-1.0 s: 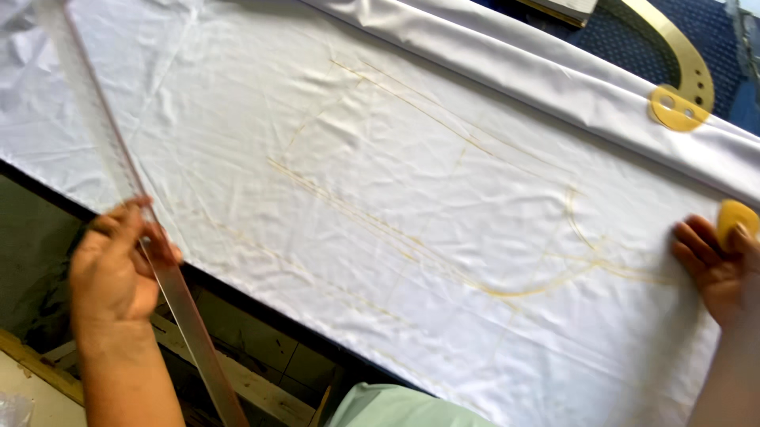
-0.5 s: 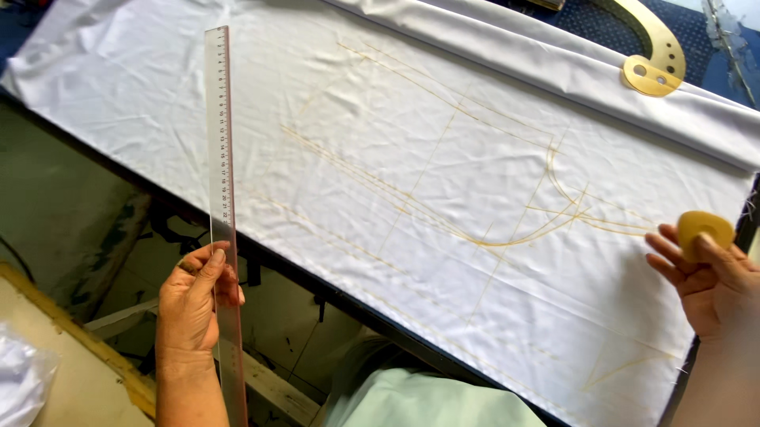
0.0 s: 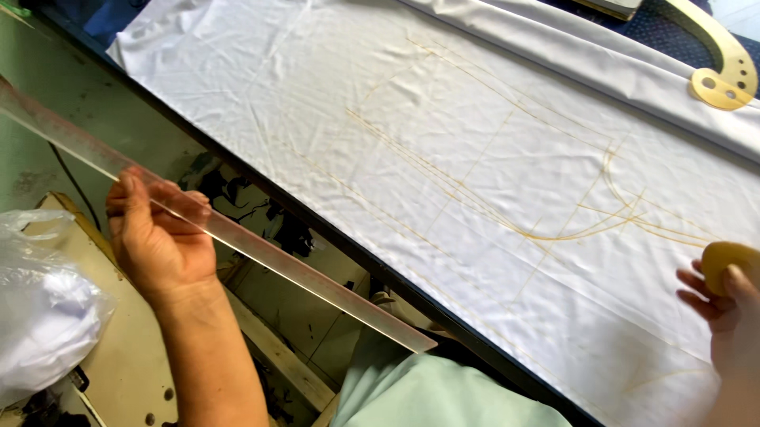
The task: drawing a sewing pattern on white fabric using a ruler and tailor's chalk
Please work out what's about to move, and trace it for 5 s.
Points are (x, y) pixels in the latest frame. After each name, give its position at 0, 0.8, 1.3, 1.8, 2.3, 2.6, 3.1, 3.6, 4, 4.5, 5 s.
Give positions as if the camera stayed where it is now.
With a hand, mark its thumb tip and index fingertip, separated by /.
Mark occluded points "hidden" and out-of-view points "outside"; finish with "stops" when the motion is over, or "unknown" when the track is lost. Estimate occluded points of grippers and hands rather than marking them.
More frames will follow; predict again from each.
clear plastic ruler: (196, 213) (331, 144) (359, 152) (359, 155) (337, 140) (339, 150) (336, 152) (332, 160) (342, 173) (337, 182) (332, 188)
yellow tailor's chalk: (730, 267) (385, 175) (436, 37) (438, 36) (429, 42) (431, 42) (409, 56) (377, 75) (363, 87) (336, 119) (318, 146)
left hand: (129, 176)/(143, 176) (321, 89)/(328, 68) (356, 104)/(366, 81) (353, 107)/(362, 88) (335, 90)/(346, 67) (337, 101)/(349, 81) (330, 106)/(342, 89) (324, 118)/(335, 96) (324, 131)/(332, 107) (316, 139)/(323, 115) (309, 150)/(314, 125)
right hand: (725, 272)/(708, 259) (386, 166)/(402, 162) (438, 29)/(449, 28) (438, 28)/(447, 26) (431, 33)/(442, 32) (431, 33)/(443, 31) (409, 48)/(421, 48) (375, 67)/(390, 67) (359, 80)/(373, 78) (331, 107)/(349, 108) (312, 138)/(327, 139)

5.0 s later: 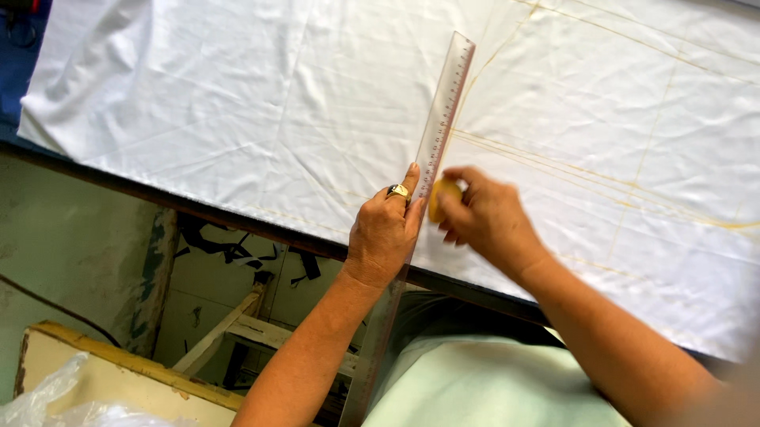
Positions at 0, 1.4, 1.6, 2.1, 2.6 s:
clear plastic ruler: (413, 216) (606, 256) (590, 222) (616, 187) (616, 187)
yellow tailor's chalk: (444, 199) hidden outside outside (702, 208)
left hand: (418, 203)/(415, 166) outside outside (433, 277)/(403, 269) (429, 288)/(407, 286)
right hand: (439, 194)/(444, 182) outside outside outside (707, 208)/(724, 186)

